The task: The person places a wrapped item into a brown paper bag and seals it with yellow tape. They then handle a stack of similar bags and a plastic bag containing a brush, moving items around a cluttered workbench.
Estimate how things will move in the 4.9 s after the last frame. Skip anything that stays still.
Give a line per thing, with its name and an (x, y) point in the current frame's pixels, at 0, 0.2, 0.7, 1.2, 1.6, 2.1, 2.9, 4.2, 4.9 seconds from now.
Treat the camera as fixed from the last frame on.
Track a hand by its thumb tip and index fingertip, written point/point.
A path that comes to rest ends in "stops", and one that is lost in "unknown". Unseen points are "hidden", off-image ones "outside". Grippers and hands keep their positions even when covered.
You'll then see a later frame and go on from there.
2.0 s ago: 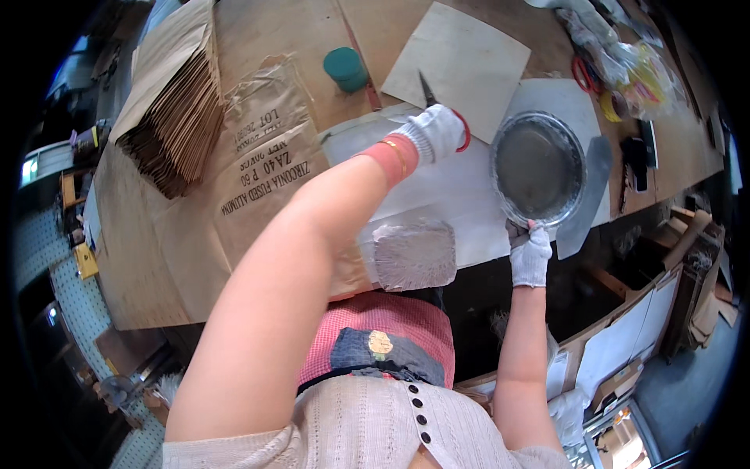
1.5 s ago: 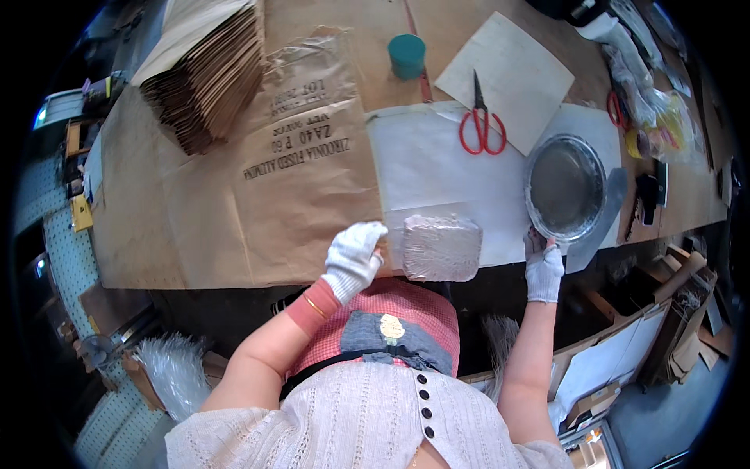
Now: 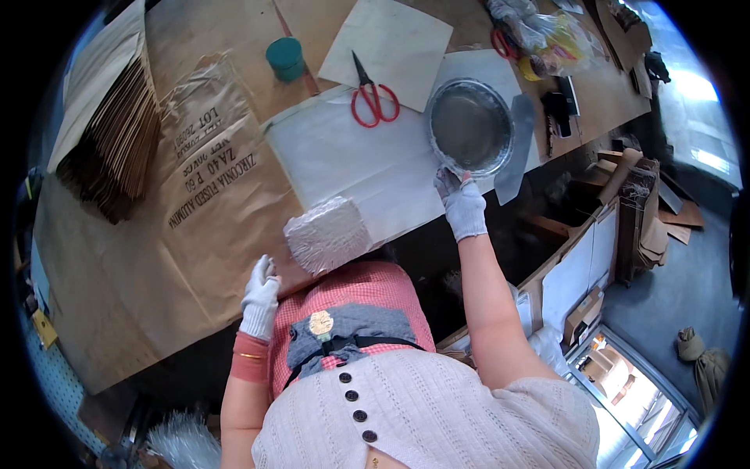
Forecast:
metal bowl of gray glue: (470, 128) (466, 127) (464, 126) (466, 126) (439, 131) (325, 155) (281, 150) (273, 149) (273, 149)
left hand: (277, 278)/(264, 255) (279, 279)/(268, 254) (274, 275)/(264, 250) (268, 280)/(259, 253) (276, 278)/(265, 252) (275, 278)/(261, 255) (273, 285)/(259, 264) (286, 272)/(282, 233) (419, 176)/(417, 136)
right hand: (466, 170)/(454, 166) (466, 167)/(459, 160) (448, 174)/(440, 171) (446, 155)/(443, 149) (438, 175)/(437, 171) (372, 193)/(368, 190) (334, 157)/(329, 157) (433, 234)/(436, 236) (496, 27)/(495, 20)

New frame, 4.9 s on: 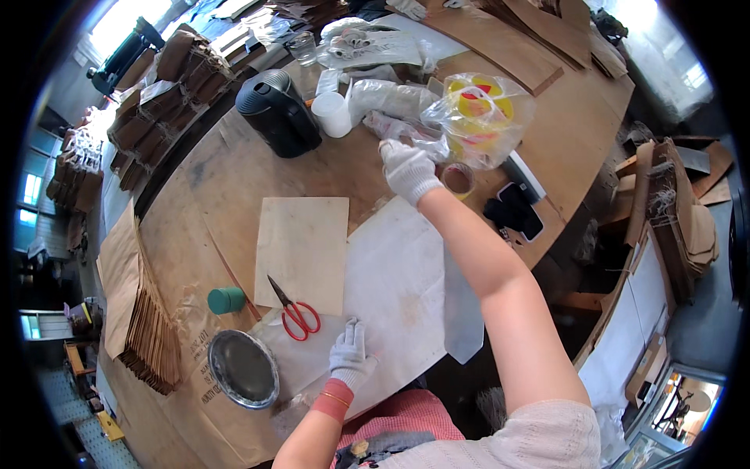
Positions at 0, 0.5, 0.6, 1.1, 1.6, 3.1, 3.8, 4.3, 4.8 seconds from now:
clear plastic brush bag with red lettering: (401, 131) (395, 123) (390, 121) (344, 300) (393, 400) (306, 461) (295, 445) (270, 455) (272, 441)
wide wooden-handled brush: hidden hidden hidden hidden hidden (302, 447) (303, 443) outside outside
left hand: (374, 355)/(359, 322) (382, 356)/(361, 326) (384, 355)/(364, 325) (356, 334)/(332, 295) (322, 402)/(346, 388) (313, 454)/(293, 442) (295, 446)/(286, 429) (224, 458)/(238, 433) (227, 456)/(239, 426)
right hand: (391, 160)/(389, 150) (387, 124)/(389, 116) (383, 121)/(386, 116) (368, 304)/(351, 295) (430, 328)/(415, 334) (326, 460)/(314, 432) (335, 456)/(337, 437) outside/(385, 463) outside/(359, 467)

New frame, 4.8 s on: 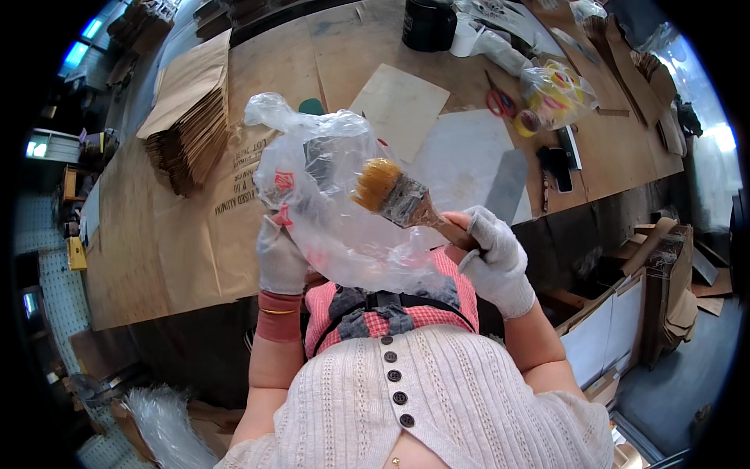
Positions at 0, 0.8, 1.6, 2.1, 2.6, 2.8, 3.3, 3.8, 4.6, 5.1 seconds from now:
clear plastic brush bag with red lettering: (340, 199) (238, 279) (262, 300) (278, 279) (321, 226) (383, 207) (421, 211) (419, 189) (416, 172) (439, 183)
wide wooden-handled brush: (410, 204) (313, 225) (306, 223) stops
left hand: (264, 213)/(298, 188) (209, 310)/(215, 298) (228, 303)/(238, 284) (236, 275)/(251, 254) (326, 220)/(357, 210) (384, 223)/(385, 199) (418, 186)/(426, 176) (409, 163)/(433, 169) (368, 167)/(370, 159) (433, 183)/(441, 172)
right hand: (461, 250)/(443, 218) (326, 251)/(332, 237) (303, 261)/(302, 263) (324, 233)/(315, 227) (350, 233)/(330, 221) (408, 215)/(401, 205) (431, 213)/(446, 159) (420, 197)/(403, 186) (479, 212)/(486, 182) (453, 204)/(430, 194)

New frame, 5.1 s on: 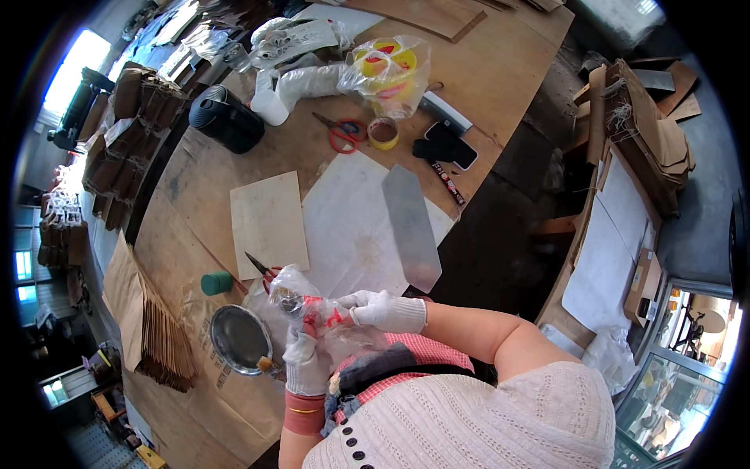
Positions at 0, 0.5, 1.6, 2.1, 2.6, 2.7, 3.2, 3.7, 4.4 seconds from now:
clear plastic brush bag with red lettering: (316, 314) (315, 275) (333, 107) stops
small black rectangular case: (428, 150) (428, 150) (431, 153) (546, 253) (560, 337) (570, 336) (564, 308) (564, 308) hidden
left hand: (308, 324)/(312, 302) (299, 292)/(309, 283) (314, 323)/(321, 311) (331, 326)/(342, 310) (392, 343)/(397, 328) (424, 344)/(427, 329) (427, 352)/(429, 335) (357, 387)/(363, 370) (306, 390)/(313, 375)
right hand: (341, 320)/(322, 318) (329, 289)/(323, 276) (448, 153)/(448, 141) (545, 264)/(555, 265) (555, 340)/(554, 347) (565, 339)/(566, 348) (525, 314)/(522, 319) (439, 304)/(444, 303) (437, 241)/(447, 240)

